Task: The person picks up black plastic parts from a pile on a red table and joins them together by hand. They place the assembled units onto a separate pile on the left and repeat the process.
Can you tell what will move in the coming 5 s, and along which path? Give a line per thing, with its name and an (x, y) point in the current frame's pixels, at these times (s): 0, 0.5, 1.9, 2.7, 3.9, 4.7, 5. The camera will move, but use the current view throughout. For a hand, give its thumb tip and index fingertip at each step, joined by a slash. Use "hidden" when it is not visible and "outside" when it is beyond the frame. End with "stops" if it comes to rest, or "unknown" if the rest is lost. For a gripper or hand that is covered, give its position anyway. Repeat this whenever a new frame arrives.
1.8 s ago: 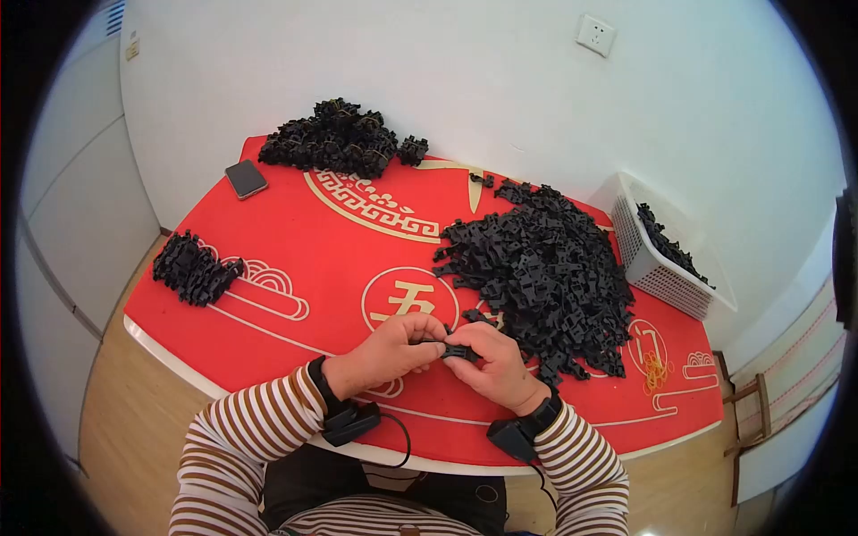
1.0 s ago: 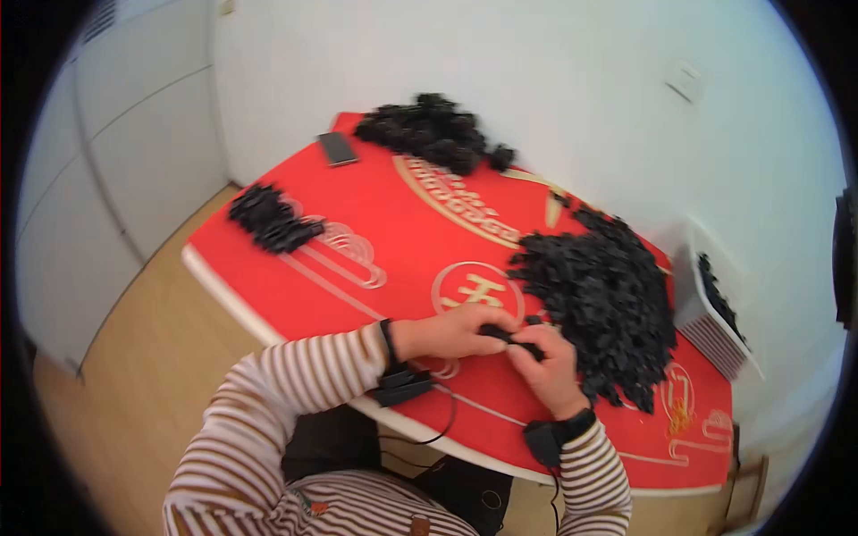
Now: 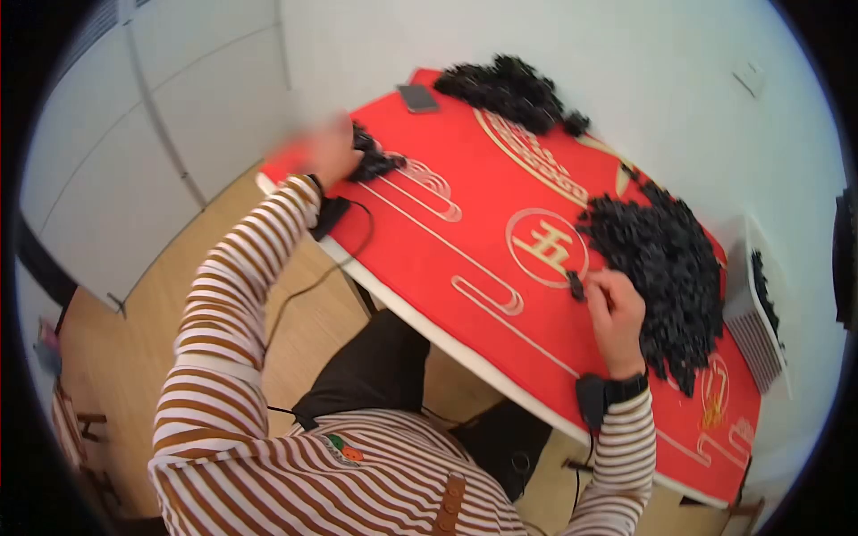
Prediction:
black plastic part: (575, 284) (572, 285) (566, 279) (560, 285) (567, 274) (565, 283) (560, 272)
left hand: (354, 152)/(344, 139) (566, 287)/(579, 272) (572, 269)/(577, 272) (569, 279)/(584, 268) (572, 258)/(576, 250) (566, 261)/(576, 247) (568, 252)/(580, 240)
right hand: (595, 285)/(595, 279) (630, 282)/(630, 276) (619, 277)/(625, 256) (607, 281)/(618, 271) (621, 272)/(621, 265) (612, 277)/(608, 268) (606, 280)/(598, 273)

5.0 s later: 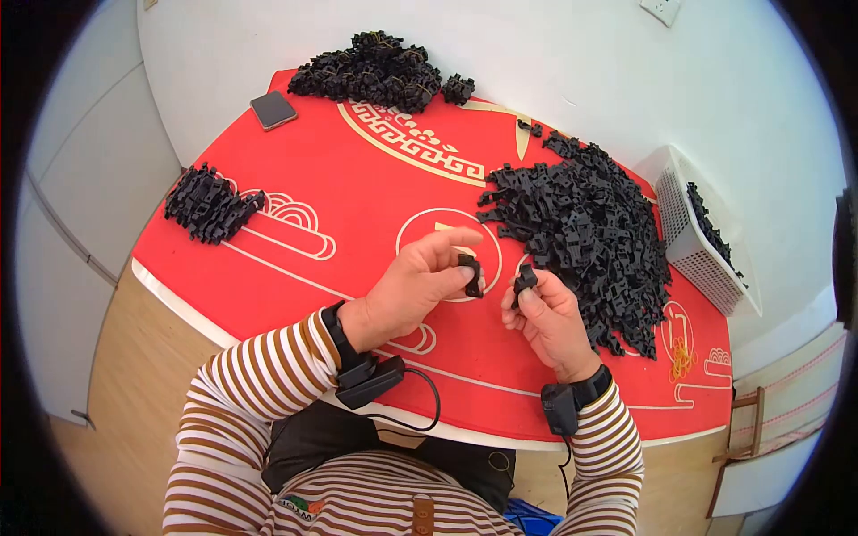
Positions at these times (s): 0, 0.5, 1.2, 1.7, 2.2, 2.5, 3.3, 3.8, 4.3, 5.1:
black plastic part: (471, 275) (476, 278) (483, 290) (483, 291) (484, 300) (479, 301) (470, 300) (480, 296) (496, 294) (230, 195)
black plastic part: (523, 284) (534, 287) (515, 293) (519, 299) (524, 306) (518, 306) (512, 309) (517, 299) (525, 296) (245, 184)
left hand: (471, 272)/(484, 250) (470, 272)/(479, 258) (479, 289)/(479, 275) (484, 299)/(491, 284) (481, 311)/(493, 299) (488, 317)/(496, 299) (475, 314)/(484, 302) (486, 304)/(491, 293) (483, 293)/(487, 284) (238, 203)/(228, 201)
right hand: (528, 291)/(516, 283) (534, 289)/(537, 265) (513, 304)/(519, 279) (512, 308)/(524, 292) (514, 314)/(519, 295) (513, 314)/(512, 297) (499, 316)/(500, 305) (509, 302)/(512, 297) (519, 298)/(520, 284) (516, 305)/(516, 281)

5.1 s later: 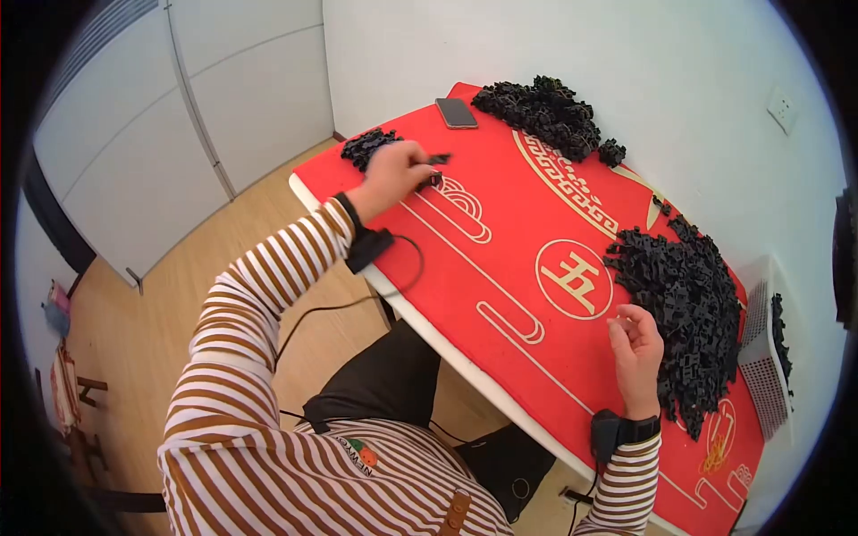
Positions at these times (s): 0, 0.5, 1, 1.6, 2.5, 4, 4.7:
large pile of loose black plastic parts: (681, 308) (681, 308) (682, 310) (676, 306) (680, 297) (669, 289) (669, 289)
left hand: (428, 169)/(420, 165) (476, 201)/(479, 171) (644, 321)/(675, 260) (670, 278)/(687, 224) (605, 304)/(655, 258) (597, 292)/(602, 285) (592, 304)/(603, 299)
right hand: (615, 328)/(621, 310) (673, 322)/(684, 311) (672, 334)/(702, 307) (704, 272)/(718, 262) (661, 368)/(689, 312) (636, 312)/(635, 306) (635, 338)/(638, 322)

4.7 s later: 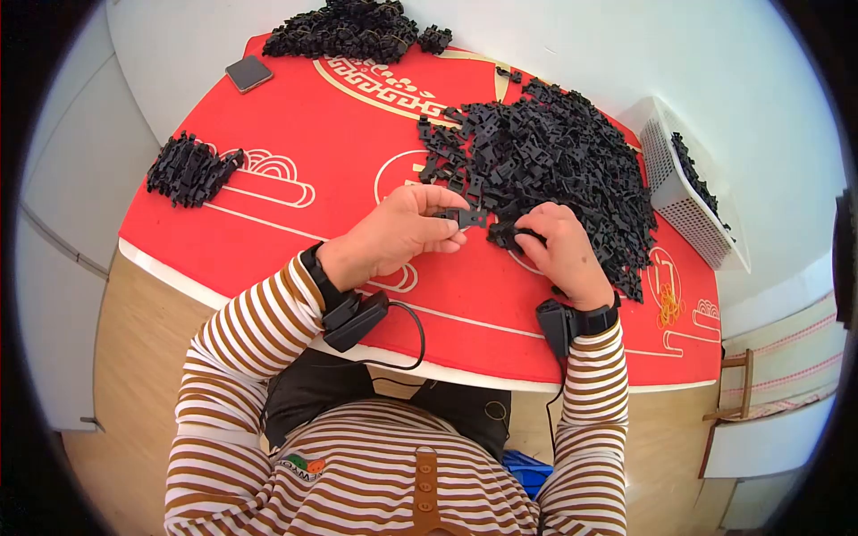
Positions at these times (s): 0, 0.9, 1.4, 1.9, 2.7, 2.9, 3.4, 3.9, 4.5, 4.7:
black plastic part: (463, 217) (459, 225) (460, 221) (465, 231) (458, 226) (460, 221) (466, 236) stops
black plastic part: (523, 234) (502, 232) (514, 237) (505, 238) (495, 248) (494, 253) (499, 241) stops
left hand: (456, 224)/(467, 210) (459, 226)/(469, 218) (457, 224)/(465, 215) (464, 236)/(472, 223) (461, 236)/(469, 224) (458, 222)/(463, 215) (461, 238)/(469, 229) (465, 248)/(478, 236) stops
right hand: (527, 236)/(523, 218) (502, 250)/(497, 222) (508, 243)/(504, 223) (494, 239)/(496, 233) (492, 249)/(491, 241) (487, 259)/(483, 250) (490, 249)/(493, 234) (497, 255)/(508, 245) (493, 253)/(504, 239) (490, 251)/(500, 233)

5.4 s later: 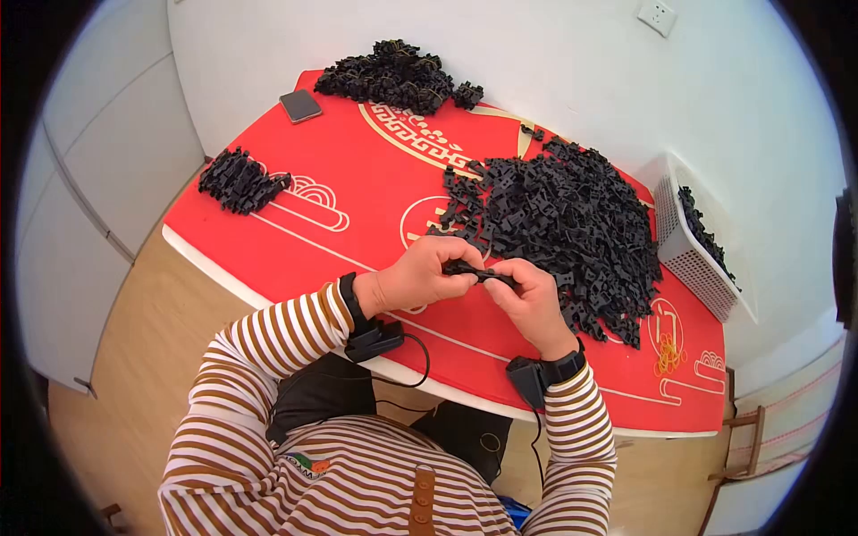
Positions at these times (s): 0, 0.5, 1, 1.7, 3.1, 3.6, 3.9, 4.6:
black plastic part: (464, 269) (460, 278) (237, 168) hidden hidden hidden hidden hidden
black plastic part: (500, 279) (492, 288) (250, 161) hidden hidden hidden hidden hidden
black plastic part: hidden hidden hidden (462, 233) (448, 254) stops
black plastic part: hidden hidden hidden (511, 271) (487, 247) (490, 248) (489, 247) (494, 252)
left hand: (472, 279)/(480, 272) (463, 289)/(467, 275) (241, 170)/(233, 171) (449, 245)/(461, 223) (453, 249)/(466, 247) (449, 254)/(453, 250) stops
right hand: (490, 287)/(492, 277) (482, 289)/(483, 281) (478, 292)/(479, 258) (523, 262)/(521, 256) (492, 249)/(487, 225) (496, 247)/(489, 228) (499, 243)/(484, 226) (499, 246)/(498, 229)

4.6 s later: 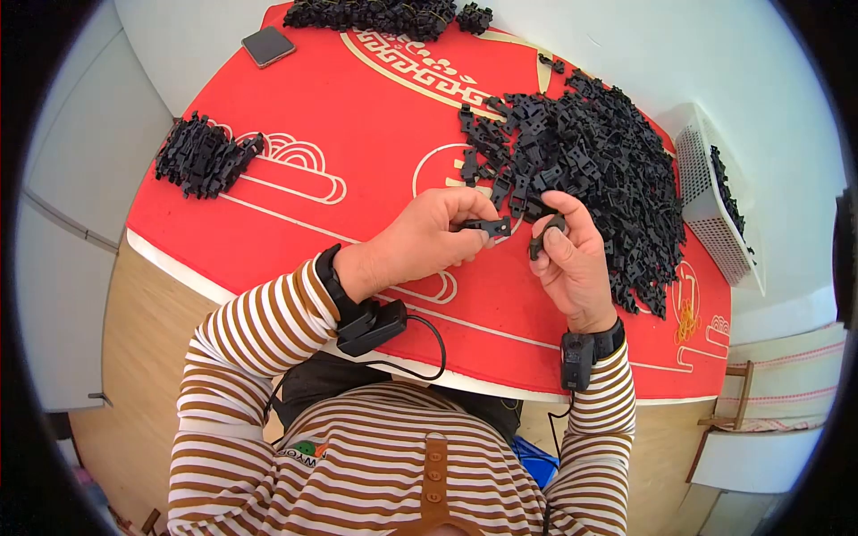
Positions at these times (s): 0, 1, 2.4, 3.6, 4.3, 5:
black plastic part: (485, 228) (495, 236) (487, 251) (478, 243) (477, 237) (468, 255)
black plastic part: (546, 236) (533, 254) (530, 252) (515, 247) (519, 244) (492, 260)
left hand: (486, 240)/(497, 226) (488, 251)/(503, 238) (493, 265)/(502, 260) (481, 252)/(492, 244) (487, 243)/(496, 238) (475, 257)/(481, 251)
right hand: (553, 230)/(549, 204) (525, 262)/(541, 253) (525, 258)/(531, 242) (502, 250)/(509, 241) (502, 252)/(511, 234) (489, 271)/(495, 247)

